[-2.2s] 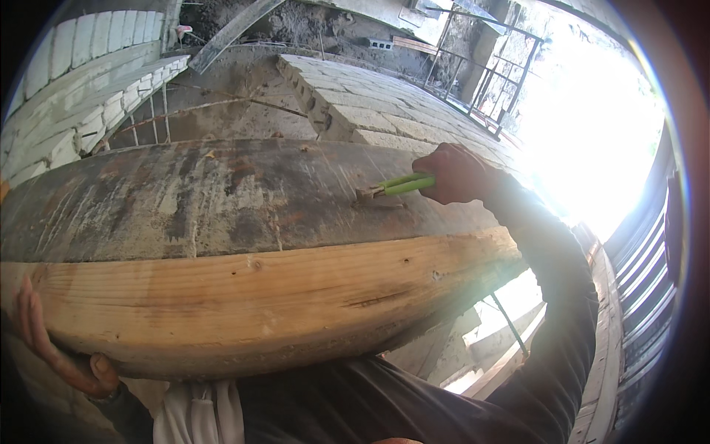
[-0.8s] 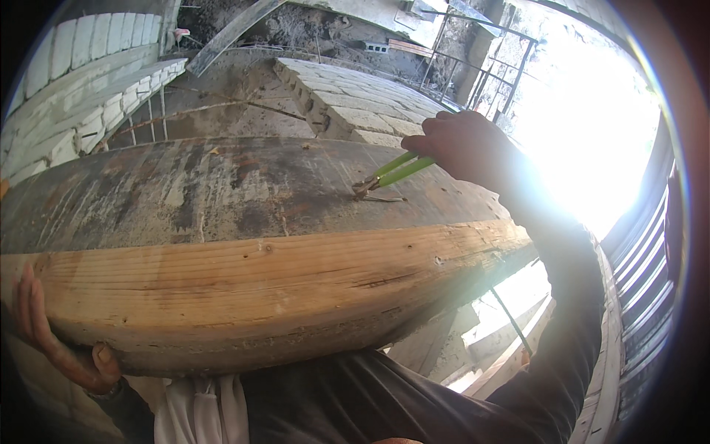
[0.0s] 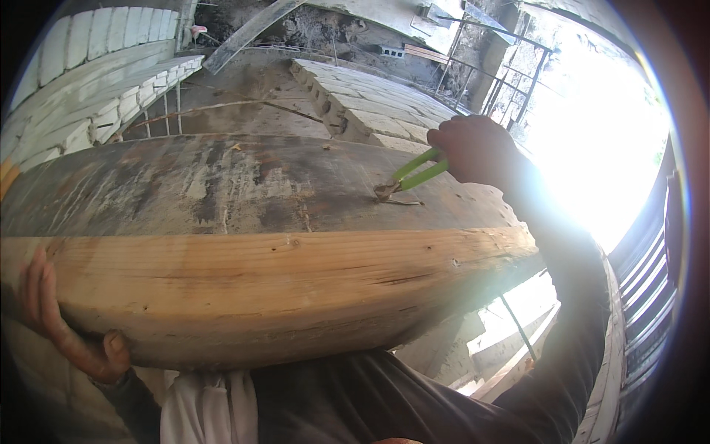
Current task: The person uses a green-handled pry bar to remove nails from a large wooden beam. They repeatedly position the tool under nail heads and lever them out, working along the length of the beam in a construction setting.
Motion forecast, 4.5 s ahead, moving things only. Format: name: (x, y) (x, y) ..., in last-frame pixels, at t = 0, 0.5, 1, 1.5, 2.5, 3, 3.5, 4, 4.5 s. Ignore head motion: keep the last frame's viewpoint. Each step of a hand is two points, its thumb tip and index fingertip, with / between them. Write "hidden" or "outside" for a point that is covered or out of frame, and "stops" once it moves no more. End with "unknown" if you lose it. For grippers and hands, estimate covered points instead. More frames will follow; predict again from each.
green-handled pincers: (413, 173) (418, 183) (424, 179) (457, 165) (455, 180) (452, 176) (459, 175) (452, 149) (421, 182)
thin metal tie wire: (403, 203) (403, 202) (401, 202) (418, 202) (412, 203) (409, 204) (407, 201) stops
right hand: (444, 153)/(445, 148) (444, 183)/(447, 176) (449, 178)/(452, 170) (474, 172)/(479, 165) (478, 151)/(467, 154) (472, 142)/(473, 145) (488, 158)/(486, 154) (471, 159)/(475, 156) (453, 177)/(436, 164)

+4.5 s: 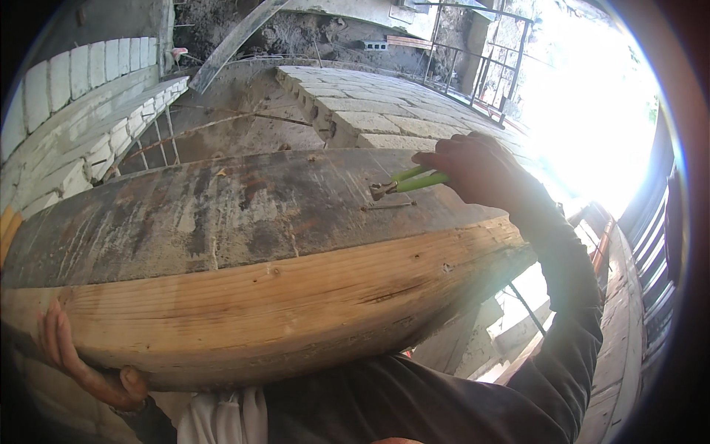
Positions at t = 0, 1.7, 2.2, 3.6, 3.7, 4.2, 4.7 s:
green-handled pincers: (412, 180) (412, 185) (409, 182) (419, 186) (420, 188) (381, 138) (420, 183)
right hand: (444, 170)/(425, 159) (439, 175)/(421, 167) (441, 170)/(424, 165) (445, 192)/(446, 185) (447, 189)/(446, 181) (413, 132)/(418, 126) (461, 174)/(432, 165)

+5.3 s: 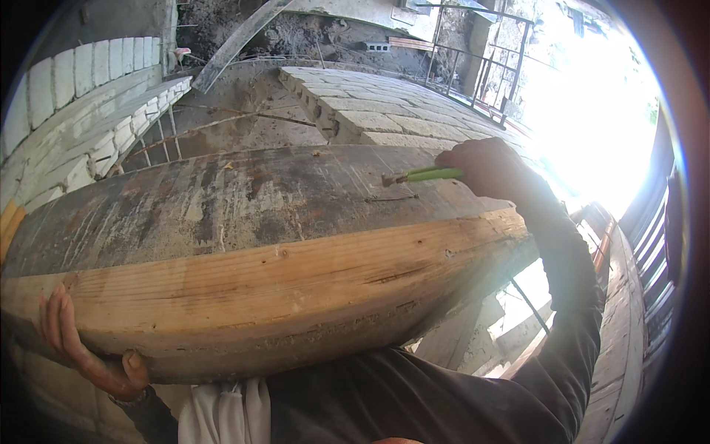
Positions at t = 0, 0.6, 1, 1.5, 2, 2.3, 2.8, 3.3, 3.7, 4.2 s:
green-handled pincers: (426, 174) (464, 158) (420, 184) (418, 185) (415, 171) (417, 183) (406, 179) (404, 177) (411, 179) (451, 152)
right hand: (455, 172)/(444, 163) (483, 168)/(472, 155) (467, 171)/(431, 161) (451, 173)/(442, 168) (440, 175)/(433, 168) (453, 173)/(430, 164) (448, 169)/(431, 160) (445, 167)/(443, 164) (444, 185)/(441, 181) (479, 148)/(472, 144)

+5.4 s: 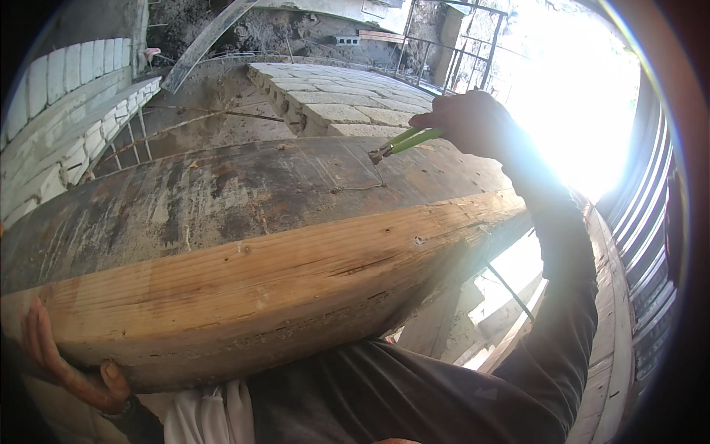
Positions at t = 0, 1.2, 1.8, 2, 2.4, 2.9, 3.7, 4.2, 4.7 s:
green-handled pincers: (408, 140) (418, 140) (410, 151) (409, 151) (407, 134) outside (337, 119) (343, 154) (358, 155)
left hand: (104, 360)/(36, 308) (102, 358)/(37, 308) (102, 361)/(37, 311) (102, 360)/(37, 310) (101, 359)/(36, 307) (233, 237)/(228, 33) (320, 129)/(304, 124) (321, 140)/(316, 136) (340, 130)/(338, 128)
right hand: (448, 124)/(417, 119) (452, 121)/(432, 121) (436, 122)/(429, 125) (435, 121)/(429, 126) (436, 109)/(437, 112) (434, 50)/(435, 54) (465, 99)/(470, 72) (448, 123)/(451, 84) (441, 128)/(448, 84)

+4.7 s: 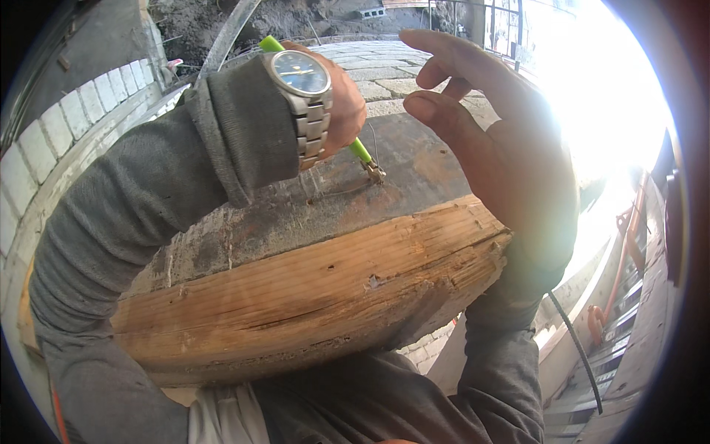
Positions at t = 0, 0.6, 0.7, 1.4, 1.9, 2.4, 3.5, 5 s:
green-handled pincers: (354, 144) (344, 135) (342, 128) (331, 134) (307, 144) (307, 155) (324, 161) (318, 162)
left hand: (325, 121)/(325, 119) (313, 112)/(308, 106) (310, 112)/(303, 98) (283, 114)/(283, 110) (282, 142)/(272, 145) (279, 163)/(303, 151) (297, 171)/(290, 170) (270, 154)/(266, 142)
right hand: (411, 102)/(406, 36) (414, 105)/(410, 42) (413, 104)/(408, 40) (402, 108)/(415, 42) (405, 121)/(398, 48) (409, 133)/(409, 63) (416, 136)/(404, 65) (409, 135)/(401, 62)

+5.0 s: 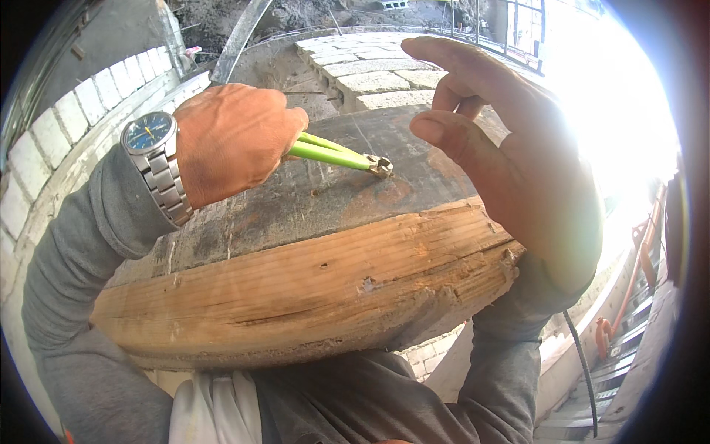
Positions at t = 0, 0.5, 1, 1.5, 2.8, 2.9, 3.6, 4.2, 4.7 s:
green-handled pincers: (327, 152) (312, 147) (281, 136) (234, 74) hidden (29, 108) (76, 107) (56, 90) hidden
large wooden formwork beam: (305, 244) (305, 244) (305, 244) (305, 244) (236, 260) (245, 259) (318, 306) (269, 263) (418, 414)
thin metal tie wire: (372, 180) (349, 174) hidden hidden hidden hidden hidden hidden hidden
left hand: (277, 143)/(274, 130) (277, 140)/(271, 132) (258, 131)/(251, 124) (218, 92)/(207, 93) (55, 152)/(63, 121) (57, 153)/(64, 125) (109, 168)/(100, 110) (79, 112)/(84, 97) unknown
right hand: (419, 126)/(410, 47) (394, 123)/(407, 50) (385, 117)/(411, 95) (394, 104)/(417, 84) outside outside (274, 24)/outside outside (421, 327)/(458, 286)

